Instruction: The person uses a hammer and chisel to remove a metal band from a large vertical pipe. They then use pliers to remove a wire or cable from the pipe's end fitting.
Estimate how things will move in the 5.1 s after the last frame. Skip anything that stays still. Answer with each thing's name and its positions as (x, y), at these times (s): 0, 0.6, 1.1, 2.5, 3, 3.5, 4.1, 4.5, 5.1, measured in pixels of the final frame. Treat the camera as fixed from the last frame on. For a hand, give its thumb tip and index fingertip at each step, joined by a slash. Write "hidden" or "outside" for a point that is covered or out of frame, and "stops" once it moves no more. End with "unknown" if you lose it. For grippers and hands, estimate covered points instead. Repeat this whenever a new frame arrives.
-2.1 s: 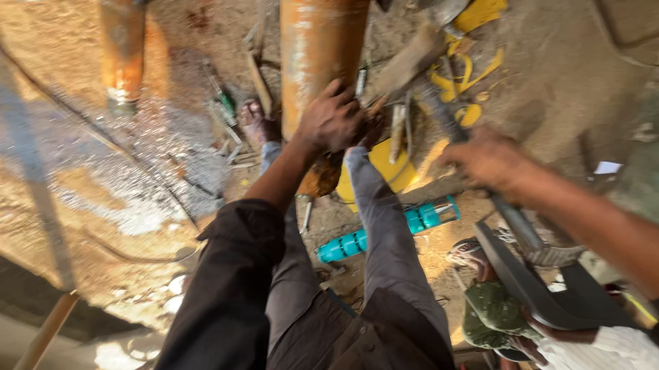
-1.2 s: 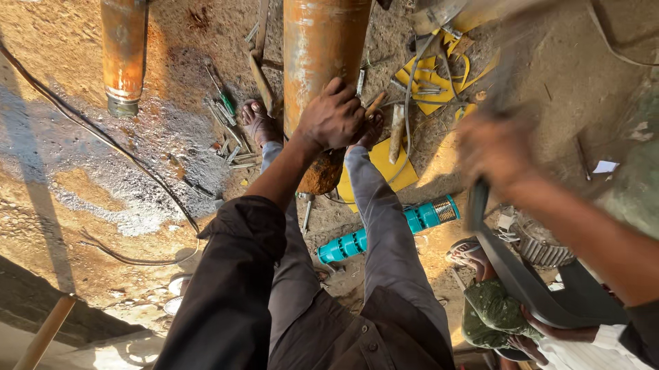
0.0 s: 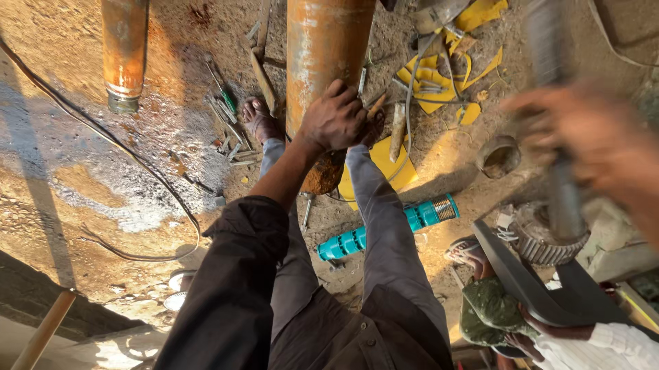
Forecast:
metal-handled hammer: (554, 103) (586, 83) (572, 87) (482, 107) (451, 139) (435, 146) (417, 147) (405, 161) (405, 161)
rusty chisel: (374, 108) (377, 110) (378, 108) (378, 103) (374, 105) (319, 134) (265, 164) (246, 133) (217, 86)
large rusty pipe with end fitting: (327, 62) (327, 62) (327, 62) (327, 62) (327, 62) (327, 62) (327, 62) (327, 62) (297, 119)
left hand: (373, 127)/(353, 119) (366, 126)/(358, 118) (372, 126)/(356, 120) (375, 124)/(359, 114) (375, 121)/(358, 112) (334, 196)/(327, 182) (251, 176)/(255, 183) (248, 143)/(234, 133) (327, 194)/(290, 162)
right hand: (520, 110)/(529, 113) (532, 73)/(543, 88) (524, 88)/(532, 97) (471, 132)/(467, 142) (439, 162)/(445, 165) (419, 155)/(426, 165) (420, 169)/(433, 160) (338, 148)/(334, 150) (328, 141)/(322, 141)

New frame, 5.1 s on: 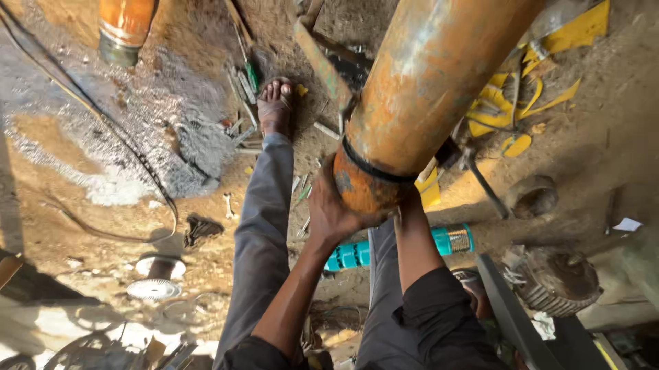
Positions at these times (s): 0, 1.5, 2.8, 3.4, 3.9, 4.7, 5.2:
large rusty pipe with end fitting: (422, 92) (442, 78) (454, 73) (441, 65) (445, 71) (463, 80) (502, 59)
left hand: (388, 210)/(336, 150) (415, 204)/(326, 130) (405, 191)/(338, 126) (397, 184)/(332, 127) (366, 178)/(342, 120) (413, 188)/(347, 122) (411, 210)/(345, 143)
right hand: (387, 126)/(375, 125) (405, 147)/(389, 137) (407, 143)/(386, 128) (409, 151)/(383, 133) (434, 162)/(388, 135) (426, 120)/(394, 104) (442, 159)/(405, 136)

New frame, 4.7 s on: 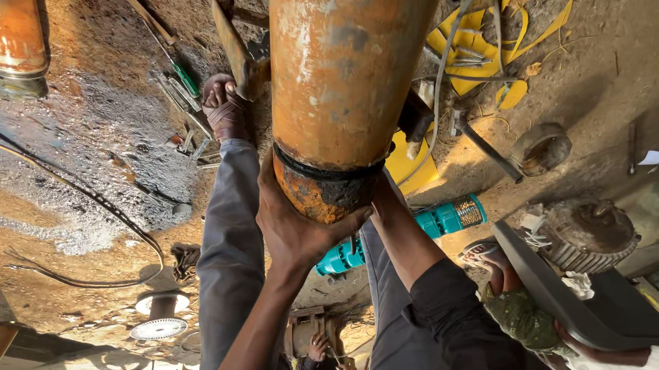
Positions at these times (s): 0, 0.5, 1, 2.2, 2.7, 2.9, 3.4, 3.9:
metal-handled hammer: (484, 146) (484, 146) (484, 146) (484, 146) (460, 124) (440, 138) (374, 237) (356, 217)
large rusty pipe with end fitting: (340, 92) (343, 92) (360, 72) (324, 87) (325, 82) (295, 56) (253, 36) (267, 8)
left hand: (363, 207)/(268, 147) (360, 239)/(271, 172) (336, 207)/(287, 131) (304, 211)/(275, 131) (337, 217)/(267, 152) (324, 219)/(253, 160) (246, 172)/(232, 121) (243, 155)/(247, 108)
right hand: (380, 108)/(345, 96) (404, 151)/(362, 131) (408, 176)/(363, 143) (425, 119)/(432, 111) (453, 128)/(463, 133) (429, 132)/(433, 143) (345, 243)/(354, 257) (341, 238)/(350, 250)

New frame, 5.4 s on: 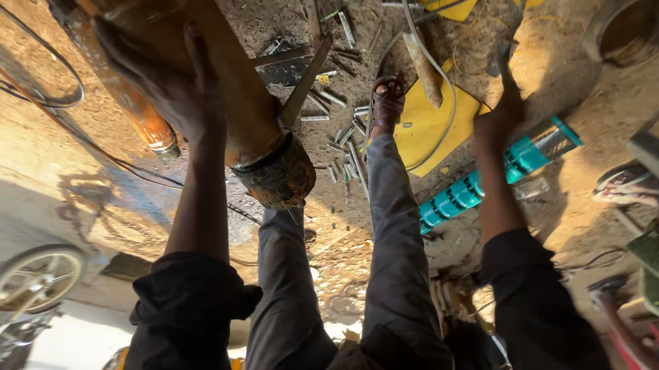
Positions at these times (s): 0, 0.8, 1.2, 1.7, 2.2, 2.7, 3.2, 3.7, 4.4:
metal-handled hammer: (509, 82) (480, 65) stops
large rusty pipe with end fitting: (216, 82) (248, 83) (268, 105) (262, 107) (254, 111) (231, 91) (223, 87) (220, 78) (235, 81)
left hand: (193, 39)/(103, 29) (210, 26)/(122, 21) (229, 47)/(150, 29) unknown
right hand: (480, 91)/(492, 80) (335, 151)/(328, 144) (400, 182)/(405, 186) (284, 192)/(283, 186) (262, 194)/(260, 180) (396, 257)/(381, 252) (379, 270)/(365, 246) (401, 269)/(385, 251) (351, 226)/(341, 218)

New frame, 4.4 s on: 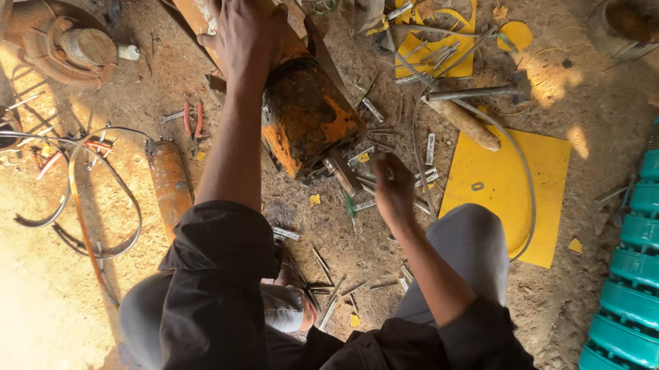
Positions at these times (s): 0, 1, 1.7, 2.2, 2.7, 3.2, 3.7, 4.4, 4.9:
metal-handled hammer: (484, 92) (484, 92) (484, 92) (484, 92) (447, 97) (496, 157) (564, 239) (499, 287) (428, 340)
rusty chisel: (211, 201) (211, 201) (211, 201) (211, 201) (211, 201) (211, 201) (225, 201) (240, 200) (189, 251)
large rusty pipe with end fitting: (273, 51) (262, 54) (255, 50) (274, 68) (266, 87) (250, 94) outside stops
left hand: (282, 11)/outside (277, 10)/outside (266, 7)/outside (281, 23)/(259, 7) (288, 28)/(286, 22) (293, 49)/(293, 26) (188, 171)/(187, 172) (240, 197)/(242, 200) (188, 232)/(202, 232)
right hand: (379, 156)/(369, 172) (347, 151)/(344, 166) (320, 187)/(330, 187) (432, 110)/(424, 124) (468, 61)/(455, 77) (481, 80)/(474, 98) (496, 187)/(501, 201) (430, 296)/(443, 303) (420, 353)/outside

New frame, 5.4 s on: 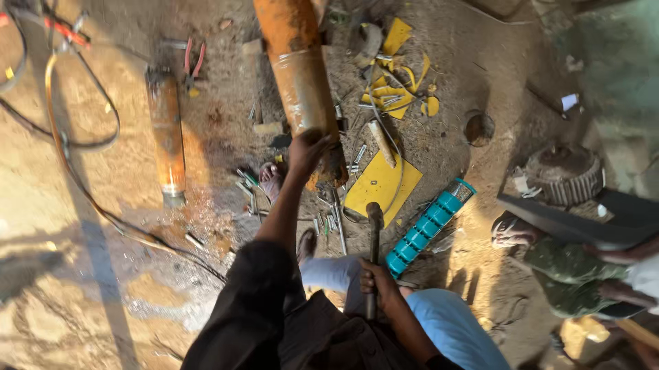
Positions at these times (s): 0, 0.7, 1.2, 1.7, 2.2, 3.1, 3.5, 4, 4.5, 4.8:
metal-handled hammer: (374, 252) (373, 214) (415, 78) (403, 73) (404, 65) (419, 63) (431, 43) (428, 46) (434, 41) (409, 54)
rusty chisel: (305, 163) (356, 98) (351, 105) stops
left hand: (329, 138)/(327, 135) (351, 115)/(349, 107) (349, 124)/(347, 119) stops
right hand: (360, 261)/(367, 270) (370, 226)/(370, 240) (400, 92)/(415, 93) (396, 82)/(402, 73) (407, 82)/(392, 80) (400, 73)/(397, 70) (397, 64)/(391, 52) (403, 78)/(385, 74) (404, 53)/(404, 51) (416, 73)/(403, 67)

